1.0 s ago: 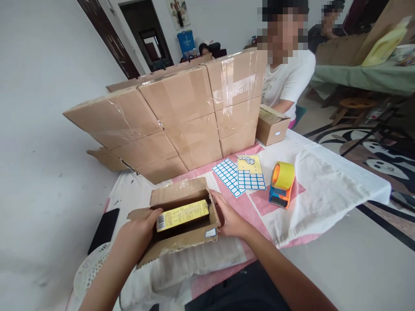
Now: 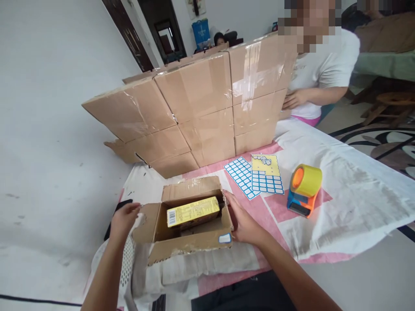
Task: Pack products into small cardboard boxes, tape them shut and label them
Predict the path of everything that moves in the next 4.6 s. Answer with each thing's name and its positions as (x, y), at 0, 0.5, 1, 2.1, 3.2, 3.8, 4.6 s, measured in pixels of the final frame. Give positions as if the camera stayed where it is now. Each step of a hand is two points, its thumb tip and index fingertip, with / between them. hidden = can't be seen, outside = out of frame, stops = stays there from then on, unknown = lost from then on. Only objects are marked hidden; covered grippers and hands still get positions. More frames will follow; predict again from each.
yellow snack box: (193, 213) (193, 213) (194, 210) (202, 219) (202, 219) hidden hidden
small cardboard box: (190, 225) (191, 225) (193, 225) (194, 225) (218, 233) (220, 236) (217, 231)
left hand: (143, 202)/(140, 207) (127, 201)/(125, 201) (181, 217)/(189, 202) (167, 247)/(154, 227) unknown
right hand: (220, 239)/(223, 191) (222, 236)/(224, 193) (222, 239)/(229, 189) (229, 240)/(223, 208) (242, 206)/(241, 195) (241, 196)/(237, 196) (308, 190)/(303, 186)

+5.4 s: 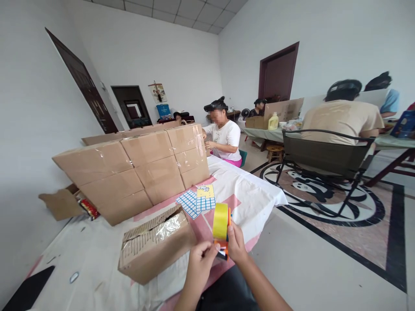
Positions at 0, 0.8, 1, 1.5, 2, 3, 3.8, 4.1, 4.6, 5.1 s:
small cardboard box: (157, 244) (157, 244) (157, 244) (157, 244) (157, 244) (158, 235) (154, 239) (154, 239) (154, 239) (158, 237)
orange and blue tape dispenser with yellow roll: (222, 229) (223, 238) (223, 226) (223, 206) (220, 202) stops
strip of clear tape: hidden hidden hidden (169, 252) (173, 250) (154, 225) (142, 223) (146, 225) (134, 234) (156, 227)
left hand: (220, 244)/(212, 262) (221, 280)/(225, 284) (199, 291)/(207, 292) (174, 250)/(175, 247) (181, 258)/(181, 247) (160, 245)/(158, 231) (146, 228)/(147, 224) (150, 232)/(152, 237) (126, 252)/(127, 247) (159, 253)/(164, 239)

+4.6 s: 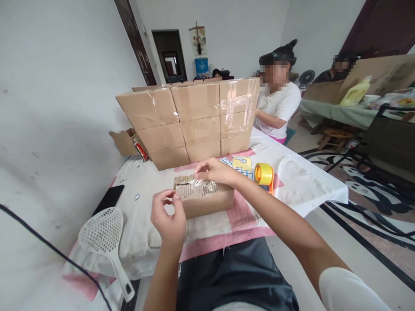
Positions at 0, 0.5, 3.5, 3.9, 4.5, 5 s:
small cardboard box: (203, 194) (203, 193) (219, 170) stops
strip of clear tape: (186, 184) (200, 183) hidden hidden hidden hidden
small strip of blue-edged labels: (241, 161) (241, 161) (239, 150) (240, 151) (243, 145) (244, 145)
left hand: (180, 197)/(180, 193) (203, 206)/(208, 197) (227, 148)/(224, 144) (240, 146)/(238, 152) (245, 144)/(244, 149) (244, 139)/(240, 138)
right hand: (194, 175)/(196, 177) (201, 174)/(204, 168) (240, 149)/(241, 153) (242, 151)/(242, 149) (246, 143)/(247, 144) (245, 145)/(244, 145)

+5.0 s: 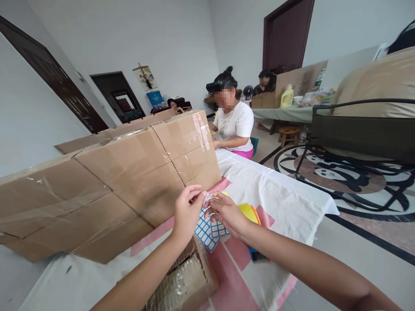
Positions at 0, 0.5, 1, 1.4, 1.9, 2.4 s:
left hand: (206, 192)/(202, 188) (207, 192)/(203, 191) (204, 193)/(198, 192) (204, 197)/(198, 198) (201, 203)/(196, 203) (197, 201)/(191, 205)
right hand: (208, 203)/(209, 198) (208, 200)/(211, 194) (205, 202)/(205, 197) (208, 211)/(201, 205) (209, 215)/(203, 216) (210, 224)/(204, 226)

